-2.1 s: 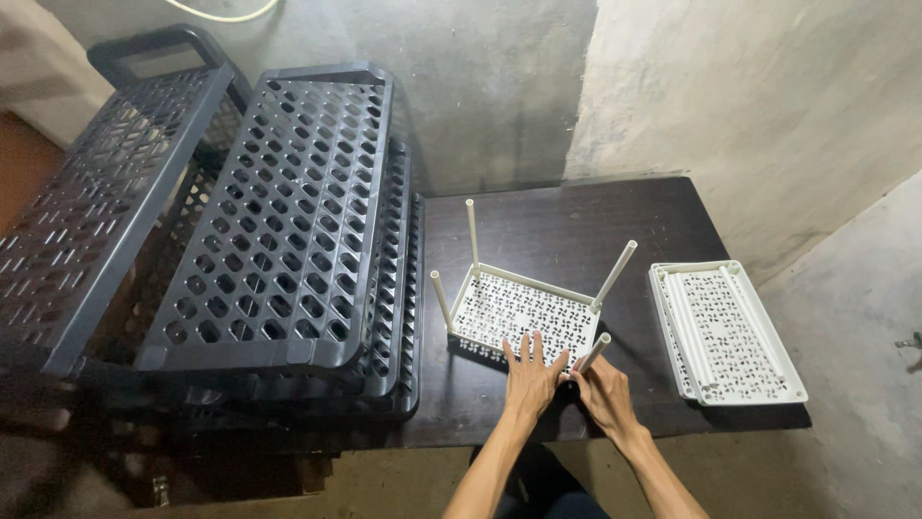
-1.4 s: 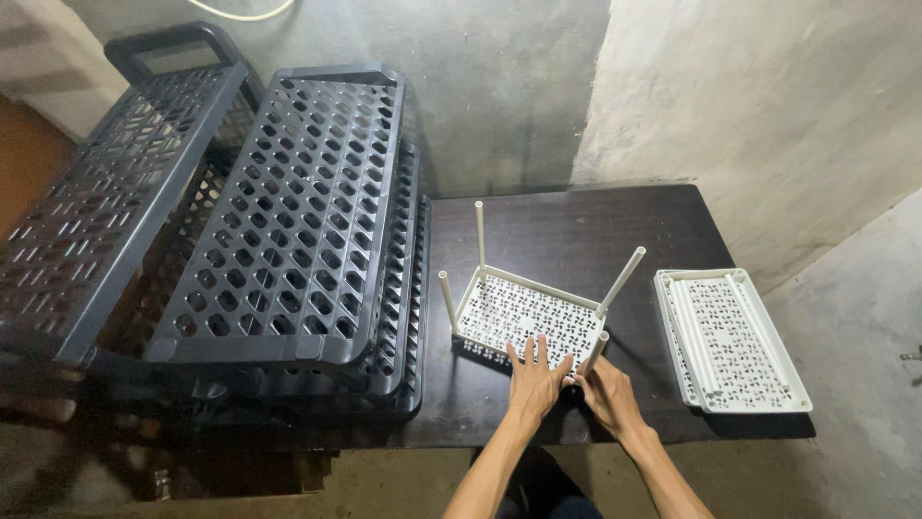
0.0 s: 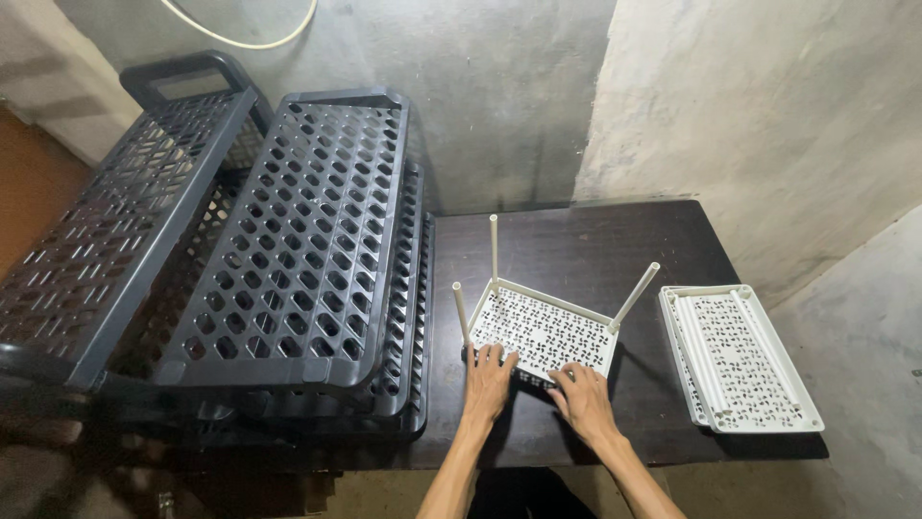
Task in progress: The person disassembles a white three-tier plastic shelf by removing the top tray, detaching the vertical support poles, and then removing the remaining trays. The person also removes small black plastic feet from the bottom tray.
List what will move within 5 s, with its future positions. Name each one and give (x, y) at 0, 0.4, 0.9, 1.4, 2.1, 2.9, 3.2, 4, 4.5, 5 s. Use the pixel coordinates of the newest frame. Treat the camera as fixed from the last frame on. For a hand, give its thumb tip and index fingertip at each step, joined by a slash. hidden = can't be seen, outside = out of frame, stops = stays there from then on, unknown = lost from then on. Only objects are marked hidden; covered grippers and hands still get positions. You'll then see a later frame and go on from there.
white perforated plastic tray: (543, 334) (548, 347) (553, 348) (581, 348) (584, 348) (585, 348) (584, 347) (579, 339) (562, 354) (565, 350)
white plastic support pole: (533, 371) (551, 381) hidden hidden hidden hidden hidden hidden hidden hidden
white plastic support pole: (462, 313) (462, 313) (462, 313) (550, 392) (556, 395) (557, 398) (552, 395) (549, 375) (558, 354) (560, 384)
left hand: (504, 369)/(516, 353) (522, 405)/(533, 386) (483, 403)/(481, 370) (537, 422)/(541, 392) (540, 414)/(547, 395) (539, 416)/(550, 396) (540, 417)/(548, 395) (536, 415)/(543, 393) (513, 402)/(514, 377) (535, 398)/(530, 378)
right hand: (553, 394)/(552, 375) (587, 391)/(578, 373) (532, 416)/(530, 385) (536, 414)/(537, 398) (539, 409)/(544, 400) (541, 410)/(542, 400) (538, 407)/(542, 400) (538, 405)/(539, 396) (606, 376)/(595, 360) (603, 381)/(588, 374)

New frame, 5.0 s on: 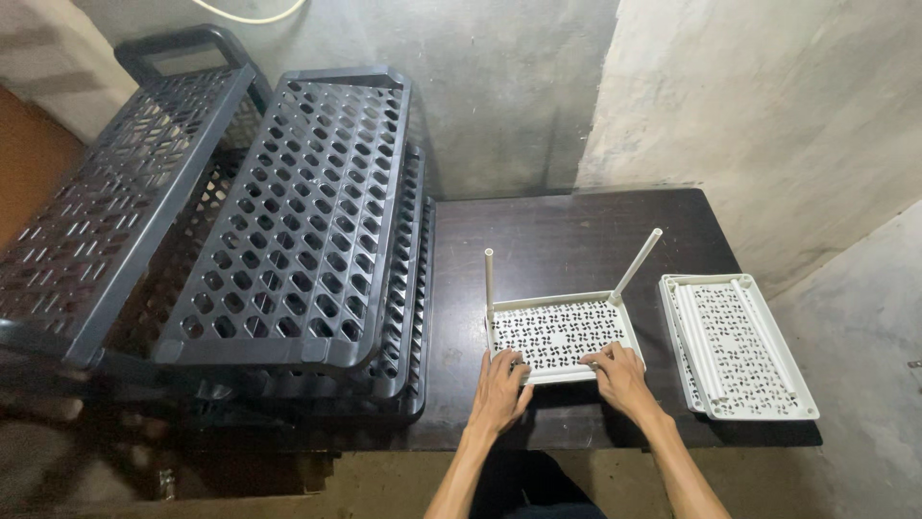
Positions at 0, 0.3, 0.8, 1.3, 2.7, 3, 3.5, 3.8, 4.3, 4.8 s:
white perforated plastic tray: (562, 339) (560, 346) (555, 374) (540, 366) (531, 363) stops
white plastic support pole: (556, 372) (549, 382) (578, 400) stops
white plastic support pole: (637, 264) (637, 264) (637, 264) (640, 296) (612, 301) (613, 301) (612, 300) (612, 295) stops
left hand: (531, 386)/(526, 366) (523, 393)/(517, 377) (540, 407)/(535, 384) (561, 383)/(553, 345) (555, 385)/(552, 343) (557, 388)/(552, 347) (577, 401)/(559, 329) stops
right hand: (599, 369)/(584, 363) (583, 383)/(574, 376) (629, 365)/(632, 344) (593, 330)/(605, 312) (590, 318)/(593, 316) stops

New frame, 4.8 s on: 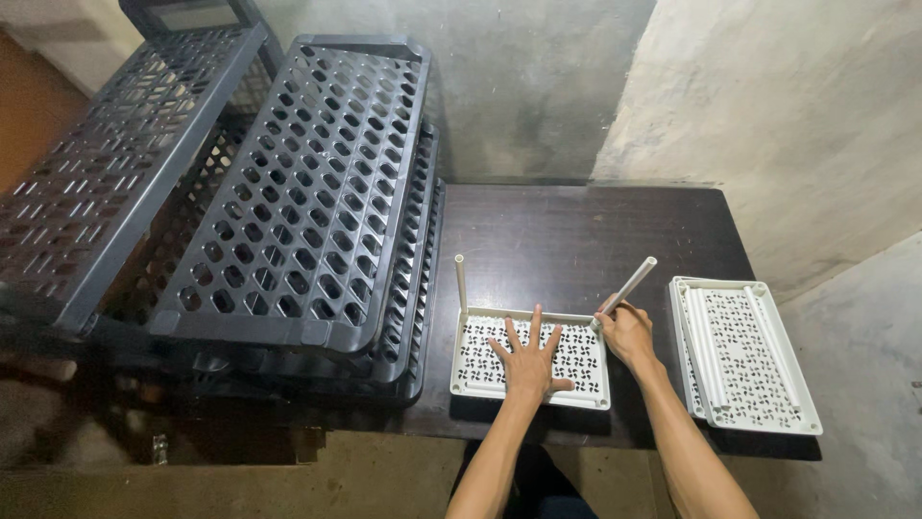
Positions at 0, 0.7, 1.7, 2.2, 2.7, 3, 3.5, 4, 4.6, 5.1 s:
white perforated plastic tray: (530, 358) (532, 353) (542, 348) (547, 351) (559, 356) (562, 353) (563, 352) (566, 359) (567, 352) (570, 351)
white plastic support pole: (628, 287) (621, 257) (529, 377) (524, 380) (524, 380) hidden hidden hidden hidden hidden
white plastic support pole: (461, 284) (461, 284) (461, 284) (461, 284) (461, 284) (461, 284) (476, 278) (475, 277) (471, 277) (478, 268)
left hand: (574, 393)/(559, 324) (576, 386)/(559, 318) (497, 370)/(495, 362) (481, 320)/(464, 295) (492, 335)/(483, 303) (499, 340)/(482, 301) (493, 339)/(475, 305) (529, 362)/(512, 323) (538, 361)/(524, 330) (539, 368)/(529, 332)
right hand: (598, 315)/(602, 314) (604, 309)/(604, 298) (545, 402)/(552, 373) (559, 403)/(559, 373) (557, 388)/(563, 356) (501, 325)/(508, 297) (490, 315)/(491, 303) (498, 316)/(495, 309) (493, 309)/(500, 308) (492, 311)/(500, 309)

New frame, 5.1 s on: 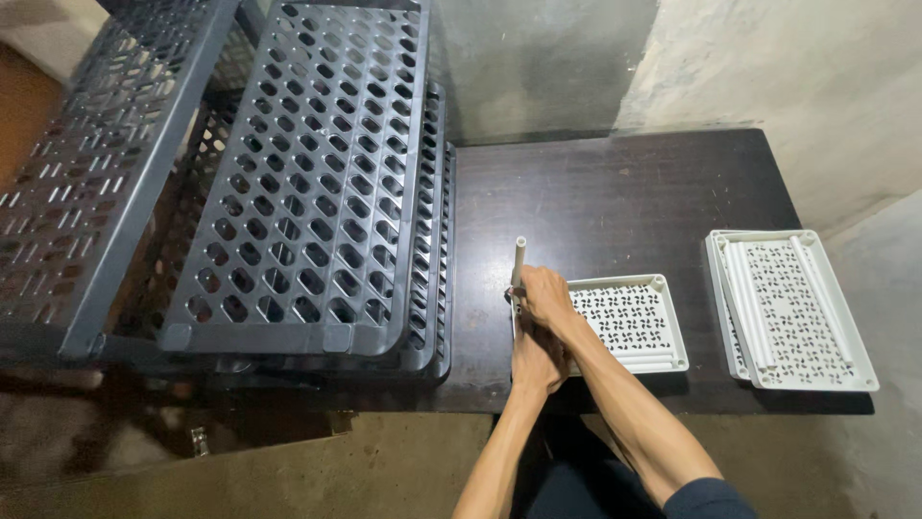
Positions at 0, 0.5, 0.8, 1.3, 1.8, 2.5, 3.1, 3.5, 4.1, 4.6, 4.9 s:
white perforated plastic tray: (601, 326) (602, 327) (602, 327) (601, 329) (602, 331) (598, 331) (587, 328) (587, 328) (583, 329) stops
white plastic support pole: (519, 265) (518, 264) (516, 268) (518, 273) (525, 266) (560, 241) (587, 346) (586, 361) (599, 369) stops
left hand: (568, 345)/(555, 308) (575, 346)/(548, 307) (574, 344)/(549, 306) (572, 350)/(550, 317) (571, 347)/(550, 306) (569, 353)/(541, 333) (543, 342)/(538, 333) (547, 373)/(543, 353) (512, 354)/(500, 338) (511, 353)/(498, 339) (504, 355)/(495, 339)
right hand: (514, 288)/(523, 285) (516, 289)/(520, 285) (516, 289)/(521, 285) (517, 289)/(518, 286) (516, 294)/(515, 288) (532, 285)/(532, 283) (631, 349)/(620, 329) (617, 358)/(605, 343) (667, 355)/(668, 341) (658, 353)/(662, 343) (663, 353)/(653, 348)

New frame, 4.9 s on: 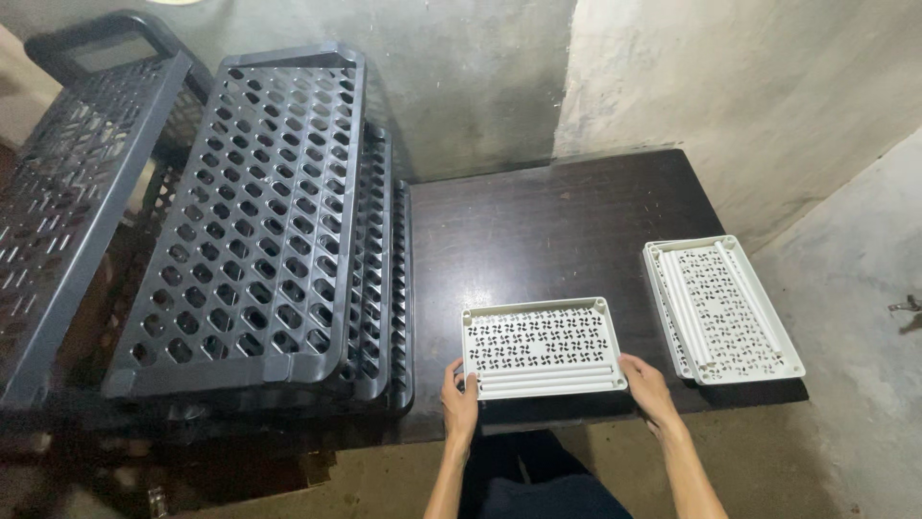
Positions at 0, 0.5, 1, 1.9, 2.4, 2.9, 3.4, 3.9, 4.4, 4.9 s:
white perforated plastic tray: (542, 347) (538, 367) (540, 358) (539, 361) (545, 368) (543, 373) (535, 381) (533, 392) stops
bunch of white plastic poles: (545, 382) (545, 382) (526, 396) (515, 399) (526, 408) (586, 307) (711, 292) (719, 302) (705, 304) (712, 309)
left hand: (471, 375)/(462, 359) (455, 366)/(455, 355) (457, 374)/(458, 361) (456, 374)/(459, 360) (461, 378)/(463, 364) (455, 376)/(461, 362) (448, 382)/(451, 369) stops
right hand: (623, 360)/(614, 357) (620, 388)/(603, 391) (575, 376)/(578, 353) (539, 423)/(547, 396) (544, 433)/(561, 411) (618, 351)/(617, 342) (709, 312)/(727, 308) (704, 326)/(727, 316) (700, 323)/(715, 300) (695, 326)/(694, 312)

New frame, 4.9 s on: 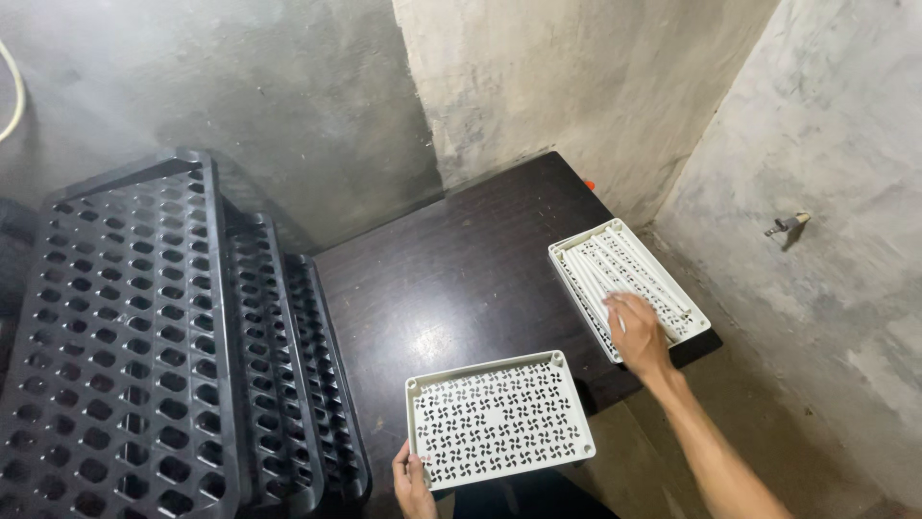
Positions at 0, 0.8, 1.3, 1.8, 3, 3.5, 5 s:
white perforated plastic tray: (498, 420) (455, 404) (464, 452) (492, 456) (451, 505) outside outside
small black caster foot: hidden (373, 395) (373, 395) (373, 395) (475, 436) (487, 443) (533, 361)
left hand: (411, 451)/(411, 436) (444, 456)/(436, 430) (459, 440)/(432, 413) (453, 434)/(427, 377) (410, 415)/(465, 421) (400, 451)/(454, 434) (363, 448)/(414, 435)
right hand: (610, 311)/(606, 298) (510, 447)/(482, 420) (501, 442)/(496, 429) (525, 404)/(498, 410) (463, 456)/(464, 423) (465, 446)/(472, 427) (500, 373)/(494, 359)

